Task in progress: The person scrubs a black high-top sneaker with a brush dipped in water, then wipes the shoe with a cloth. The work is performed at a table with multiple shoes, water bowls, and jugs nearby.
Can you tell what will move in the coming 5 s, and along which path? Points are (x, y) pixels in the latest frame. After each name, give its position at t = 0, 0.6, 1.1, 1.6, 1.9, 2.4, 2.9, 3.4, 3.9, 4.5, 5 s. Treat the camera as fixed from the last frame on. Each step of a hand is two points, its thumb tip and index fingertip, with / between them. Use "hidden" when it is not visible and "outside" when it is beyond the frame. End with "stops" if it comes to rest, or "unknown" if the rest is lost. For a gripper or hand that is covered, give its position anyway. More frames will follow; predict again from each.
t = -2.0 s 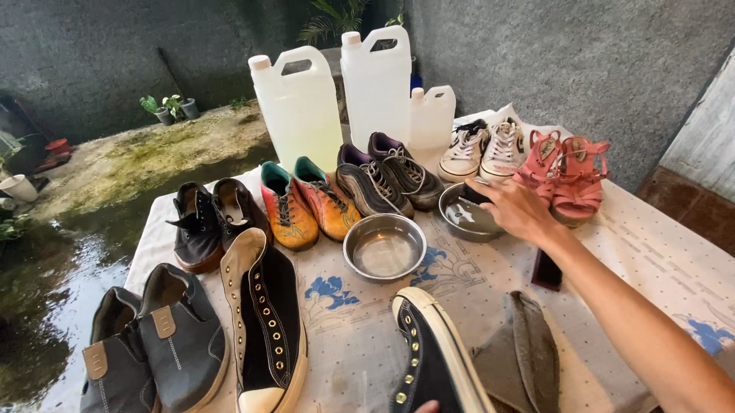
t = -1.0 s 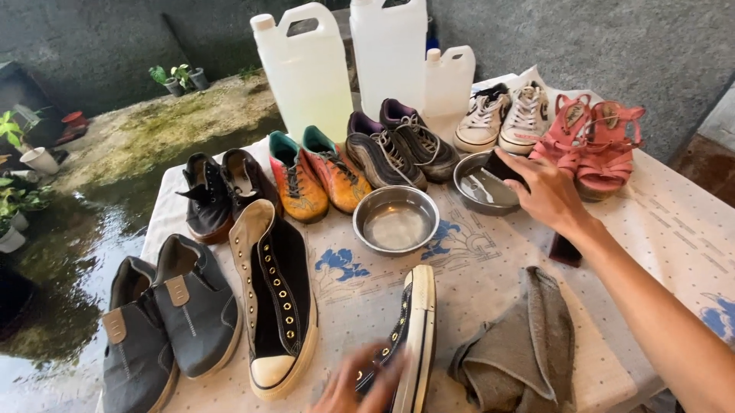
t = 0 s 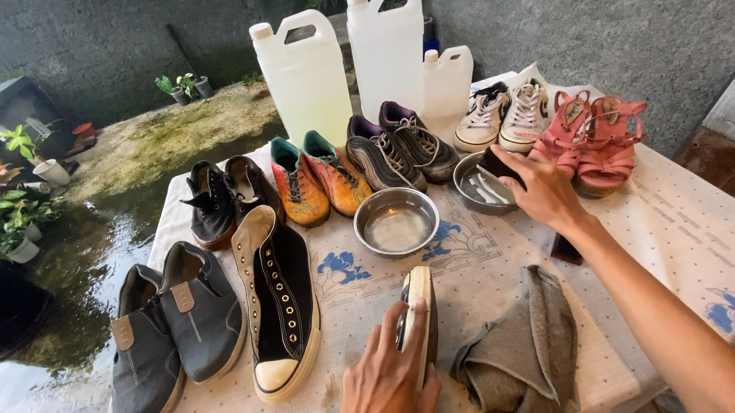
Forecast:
black high-top sneaker: (417, 333) (405, 349) (416, 333) (396, 356) (396, 356) (396, 356) (396, 356) (396, 356) (400, 348) (390, 360) (400, 284)
black scrub brush with pale bristles: (500, 169) (498, 172) (499, 173) (500, 166) (498, 168) (494, 171) (493, 169) (497, 164) (494, 163) (527, 140) (527, 173)
left hand: (435, 373)/(421, 304) (373, 354)/(366, 352) (447, 385)/(427, 316) (401, 353)/(390, 365) (379, 373)/(396, 323) (419, 407)/(438, 384) (355, 408)/(348, 383) (360, 412)/(359, 374) (370, 396)/(380, 370) (393, 392)/(392, 308) (369, 268)/(360, 224)
right hand: (503, 179)/(494, 145) (502, 183)/(494, 147) (500, 186)/(494, 151) (502, 177)/(496, 145) (501, 176)/(494, 144) (497, 181)/(489, 149) (497, 179)/(489, 147) (495, 175)/(505, 135) (504, 165)/(488, 153) (537, 134)/(541, 109) (537, 156)/(531, 145)

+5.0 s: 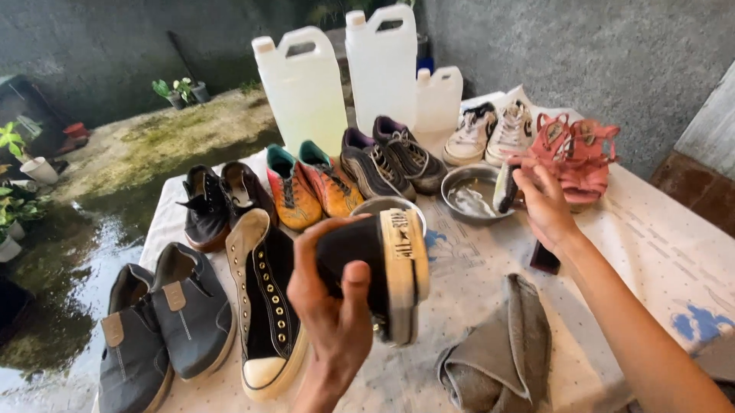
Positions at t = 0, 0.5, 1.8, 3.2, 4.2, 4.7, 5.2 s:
black high-top sneaker: (373, 273) (356, 279) (415, 334) (402, 332) (374, 316) (387, 316) (398, 326)
black scrub brush with pale bristles: (506, 187) (503, 178) (500, 304) (508, 289) (496, 288) (511, 264) (510, 250)
left hand: (351, 264)/(346, 226) (323, 258)/(354, 234) (429, 325)/(432, 269) (416, 322)/(421, 272) (396, 309)/(378, 268) (407, 312)/(387, 276) (407, 311)/(397, 266)
right hand: (516, 171)/(511, 162) (500, 198)/(517, 152) (484, 359)/(483, 269) (466, 354)/(477, 280) (450, 317)/(501, 263) (464, 307)/(510, 247) (468, 306)/(496, 236)

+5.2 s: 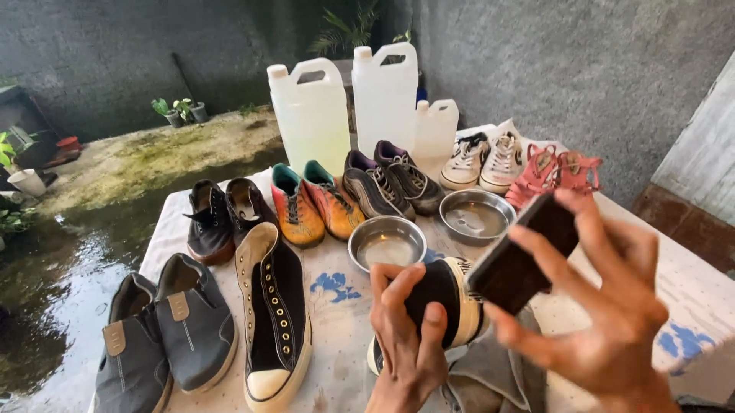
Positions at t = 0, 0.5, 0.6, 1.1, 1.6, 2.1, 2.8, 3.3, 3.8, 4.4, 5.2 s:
black high-top sneaker: (442, 304) (458, 318) (456, 318) (460, 328) (454, 318) (440, 308) (446, 323) (440, 317) (437, 317) (437, 349) (417, 366)
black scrub brush with pale bristles: (524, 254) (508, 259) (511, 275) (517, 281) (505, 266) (503, 299) (505, 269) (508, 267) (506, 264) (487, 290) (469, 350)
left hand: (432, 307)/(420, 267) (442, 312)/(446, 276) (443, 312)/(448, 278) (442, 322)/(449, 285) (440, 316)/(447, 281) (431, 307)/(438, 274) (432, 319)/(438, 277) (428, 307)/(436, 272) (425, 314)/(432, 276) (414, 360)/(424, 311) (416, 380)/(424, 352)
right hand: (485, 304)/(511, 240) (502, 323)/(485, 247) (506, 339)/(481, 261) (510, 346)/(482, 260) (502, 345)/(479, 258) (485, 355)/(474, 283) (495, 342)/(481, 255) (488, 330)/(482, 259) (484, 324)/(480, 256) (496, 351)/(453, 276) (494, 405)/(432, 323)

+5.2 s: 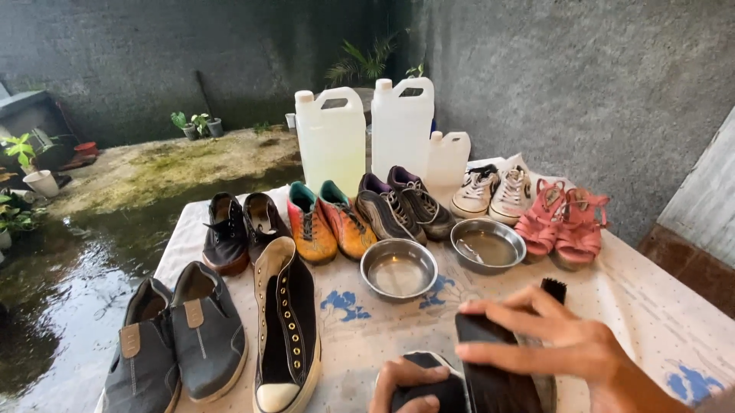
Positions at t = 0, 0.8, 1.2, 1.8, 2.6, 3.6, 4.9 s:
black high-top sneaker: (434, 385) (444, 349) (443, 342) (441, 336) (443, 327) (447, 335) (448, 328)
black scrub brush with pale bristles: (496, 367) (510, 334) (519, 287) (519, 330) (526, 313) (539, 313) (540, 321)
left hand: (433, 399)/(441, 372) (421, 344)/(432, 309) (418, 335)/(427, 308) (419, 326)/(427, 302) (419, 324)/(428, 293) (422, 325)/(429, 296) (424, 316)/(432, 288)
right hand: outside/(457, 341) (495, 385)/(496, 295) (497, 352)/(509, 273) (499, 373)/(504, 295) (505, 353)/(505, 300) (508, 352)/(517, 299) (514, 353)/(525, 311)

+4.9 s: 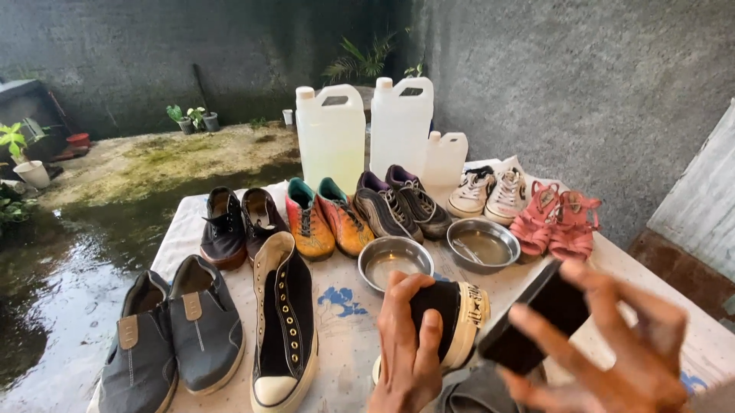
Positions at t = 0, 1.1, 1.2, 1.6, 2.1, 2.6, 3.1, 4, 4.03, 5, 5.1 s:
black high-top sneaker: (446, 324) (458, 318) (452, 316) (459, 322) (452, 322) (420, 321) (399, 331) (390, 336) (391, 335) (414, 334) (411, 328)
black scrub brush with pale bristles: (534, 318) (510, 272) (506, 280) (498, 270) (499, 278) (466, 273) (435, 278) (439, 276) (441, 276) (461, 280) (460, 290)
left hand: (424, 311)/(431, 285) (437, 297)/(445, 275) (434, 298)/(441, 275) (441, 299)/(449, 279) (432, 303)/(440, 280) (394, 301)/(407, 277) (362, 306)/(378, 280) (351, 323)/(366, 289) (353, 321)/(368, 288) (391, 317)/(404, 290) (392, 320)/(405, 289)
right hand: (509, 348)/(520, 308) (512, 313)/(506, 250) (506, 320)/(505, 252) (492, 317)/(487, 246) (505, 304)/(481, 250) (464, 291)/(446, 253) (435, 284)/(418, 252) (428, 313)/(423, 253) (431, 311)/(427, 250) (445, 334)/(433, 259) (447, 356)/(429, 274)

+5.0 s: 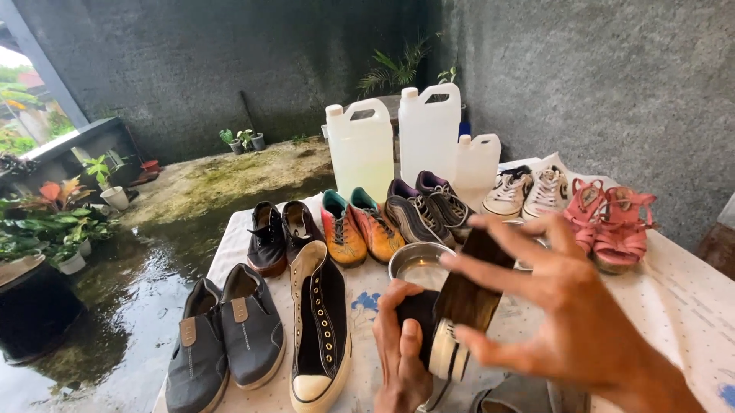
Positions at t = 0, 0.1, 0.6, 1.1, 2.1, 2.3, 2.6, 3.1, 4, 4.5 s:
black high-top sneaker: (432, 335) (429, 329) (431, 320) (436, 312) (436, 305) (436, 305) (438, 302) (430, 313) (437, 304) (440, 304)
black scrub brush with pale bristles: (473, 282) (473, 292) (483, 303) (493, 305) (511, 289) (509, 292) (512, 286) (506, 300) (507, 301) (512, 300)
left hand: (407, 318)/(423, 293) (409, 321)/(424, 292) (419, 316)/(431, 291) (427, 308)/(433, 282) (438, 312)/(419, 286) (439, 312)/(415, 287) (447, 314)/(424, 287) (452, 333)/(433, 309) (456, 321)/(440, 299) (460, 323)/(442, 301)
right hand: (461, 334)/(445, 263) (463, 356)/(440, 276) (470, 367)/(451, 290) (469, 338)/(462, 280) (484, 309)/(512, 264) (482, 311)/(509, 265) (483, 315)/(512, 262) (478, 320)/(506, 270) (481, 321)/(512, 269) (487, 318)/(514, 269)

